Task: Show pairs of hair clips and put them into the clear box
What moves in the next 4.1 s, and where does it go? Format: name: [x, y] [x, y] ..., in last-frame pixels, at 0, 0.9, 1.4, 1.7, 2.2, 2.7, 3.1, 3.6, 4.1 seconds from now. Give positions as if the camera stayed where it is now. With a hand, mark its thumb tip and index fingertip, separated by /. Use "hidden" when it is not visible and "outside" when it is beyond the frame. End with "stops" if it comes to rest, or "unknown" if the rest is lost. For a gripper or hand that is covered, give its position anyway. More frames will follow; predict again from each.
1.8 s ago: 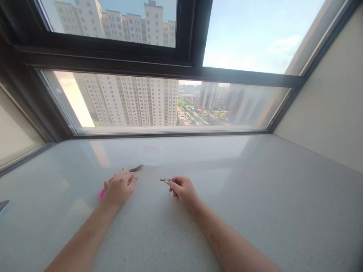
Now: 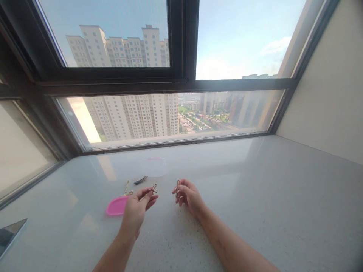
brown bunny hair clip: [178, 187] [177, 184] [175, 185] [182, 184] [183, 183] [182, 182] stops
brown bunny hair clip: [153, 190] [161, 190] [170, 187] [175, 188] [175, 188] [175, 188] [175, 188] [175, 188] [177, 186]
pink oval lid: [121, 206] [121, 206] [121, 206] [121, 206] [121, 206] [139, 206] [144, 225] [173, 238] [173, 238]
black hair clip: [140, 181] [140, 181] [140, 181] [140, 181] [140, 181] [148, 182] [155, 197] [170, 209] [170, 209]
gold hair clip: [126, 186] [126, 186] [126, 186] [126, 186] [126, 186] [126, 186] [126, 186] [126, 186] [147, 197]
left hand: [153, 191]/[153, 190] [171, 197]/[166, 190] [175, 193]/[176, 191] [168, 193]/[165, 184] [139, 182]/[138, 176] [147, 186]/[150, 180] [152, 198]/[157, 193] [144, 183]/[145, 178] [147, 181]/[151, 182]
right hand: [178, 186]/[179, 189] [173, 189]/[173, 185] [172, 190]/[171, 188] [176, 185]/[178, 188] [176, 185]/[178, 187] [176, 185]/[178, 187] [176, 185]/[178, 188] [176, 185]/[178, 188] [178, 183]/[180, 186]

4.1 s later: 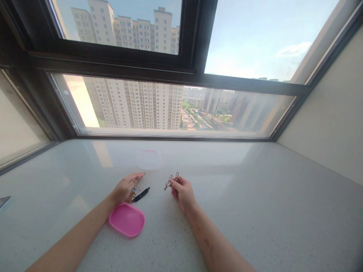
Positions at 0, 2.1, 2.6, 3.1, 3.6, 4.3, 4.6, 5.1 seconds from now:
brown bunny hair clip: [178, 178] [199, 168] [220, 171] [219, 170] [218, 170] [217, 176] [218, 177] [177, 211]
brown bunny hair clip: [168, 182] [190, 168] [213, 167] [212, 167] [210, 167] [209, 175] [209, 177] [171, 223]
pink oval lid: [127, 220] [127, 220] [127, 220] [127, 220] [137, 221] [132, 216] stops
clear plastic box: [150, 159] [157, 160] [181, 178] stops
gold hair clip: [136, 190] [159, 204] stops
left hand: [139, 173]/[143, 174] [156, 159]/[155, 153] [178, 179]/[174, 168] [170, 212]/[174, 196] [134, 248]/[150, 247] [197, 224]/[195, 226] [188, 209]/[187, 213] [182, 234]/[180, 238]
right hand: [170, 180]/[172, 183] [193, 168]/[194, 170] [217, 167]/[214, 167] [215, 167]/[213, 166] [215, 167]/[213, 166] [215, 172]/[211, 174] [212, 176]/[213, 180] [175, 225]/[172, 222]

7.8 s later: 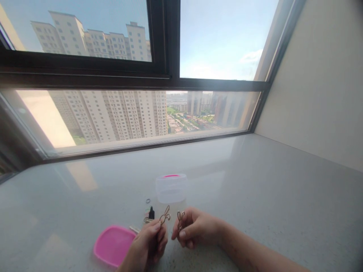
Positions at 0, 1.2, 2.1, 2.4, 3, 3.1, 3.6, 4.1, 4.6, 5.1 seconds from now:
brown bunny hair clip: [180, 220] [177, 217] [175, 213] [176, 210] [177, 210] [177, 210] [178, 214] [175, 220] [176, 216] [177, 216]
left hand: [163, 221]/[160, 239] [166, 223]/[165, 241] [170, 222]/[167, 239] [170, 222]/[167, 238] [171, 224]/[169, 238] [170, 224]/[168, 240] [169, 224]/[172, 238] [164, 222]/[167, 236] [166, 222]/[169, 236] [167, 223]/[170, 238]
right hand: [180, 240]/[173, 238] [175, 232]/[173, 240] [172, 221]/[175, 232] [173, 219]/[175, 230] [174, 221]/[173, 231] [174, 220]/[174, 231] [177, 224]/[177, 238] [175, 239]/[172, 233] [175, 232]/[174, 230] [175, 230]/[173, 231]

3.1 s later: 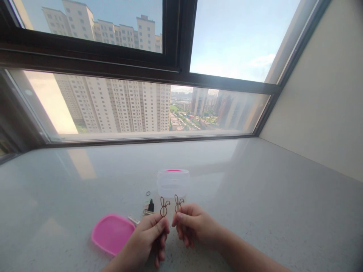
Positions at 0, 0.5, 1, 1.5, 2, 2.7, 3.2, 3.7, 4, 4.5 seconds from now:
brown bunny hair clip: [178, 205] [179, 209] [175, 215] [177, 211] [178, 211] [179, 210] [177, 210] [177, 213] [178, 217] [180, 216]
brown bunny hair clip: [164, 208] [164, 209] [160, 208] [162, 207] [163, 208] [163, 209] [167, 213] [168, 212] [169, 212] [168, 215]
left hand: [171, 218]/[167, 234] [169, 217]/[171, 232] [165, 215]/[166, 229] [167, 216]/[168, 230] [167, 217]/[169, 232] [169, 217]/[168, 232] [174, 221]/[172, 233] [172, 218]/[171, 234] [167, 215]/[170, 235] [173, 223]/[174, 240]
right hand: [175, 214]/[173, 225] [178, 219]/[176, 233] [175, 233]/[171, 228] [175, 226]/[173, 225] [175, 224]/[173, 225] [176, 224]/[173, 225] [176, 225]/[171, 224] [176, 229]/[169, 226] [178, 232]/[168, 228] [179, 230]/[172, 233]

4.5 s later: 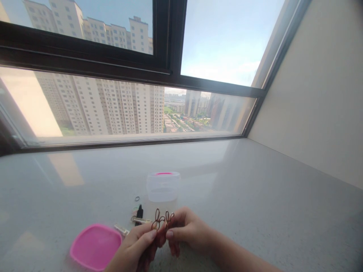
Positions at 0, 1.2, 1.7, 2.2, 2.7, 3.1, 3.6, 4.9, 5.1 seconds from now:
brown bunny hair clip: [169, 221] [166, 215] [166, 215] [166, 212] [166, 212] [166, 213] [166, 214] [166, 217] [166, 217]
brown bunny hair clip: [157, 221] [154, 223] [154, 221] [150, 221] stops
left hand: [162, 229]/[163, 247] [158, 231]/[157, 245] [161, 230]/[160, 239] [160, 232]/[157, 238] [156, 236]/[156, 237] [157, 236]/[157, 236] [161, 237]/[159, 232] [159, 233]/[159, 229] [160, 235]/[158, 229]
right hand: [168, 237]/[161, 240] [165, 229]/[162, 231] [164, 228]/[161, 222] [165, 223]/[163, 217] [167, 222]/[163, 218] [166, 233]/[164, 218] [166, 234]/[163, 219] [165, 237]/[161, 225] [165, 237]/[162, 225]

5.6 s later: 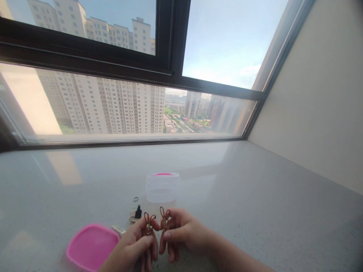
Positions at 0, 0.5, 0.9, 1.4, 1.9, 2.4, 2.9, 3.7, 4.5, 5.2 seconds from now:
brown bunny hair clip: [164, 219] [165, 219] [165, 219] [164, 219] [165, 218] [165, 217] [168, 216] [169, 212] stops
brown bunny hair clip: [149, 224] [149, 224] [149, 223] [148, 223] [149, 222] [148, 222] [147, 219] [150, 217] stops
left hand: [158, 237]/[156, 232] [157, 235]/[156, 231] [158, 233]/[157, 231] [158, 231]/[157, 230] [158, 229]/[159, 222] [155, 228]/[155, 215] [152, 223]/[156, 216] [153, 223]/[155, 206] [152, 224]/[152, 205] [155, 226]/[154, 207]
right hand: [164, 241]/[160, 229] [164, 240]/[160, 228] [164, 240]/[160, 228] [164, 241]/[159, 228] [163, 238]/[160, 226] [165, 237]/[161, 225] [165, 233]/[162, 210] [166, 228]/[163, 203] [167, 226]/[164, 201] [166, 227]/[162, 204]

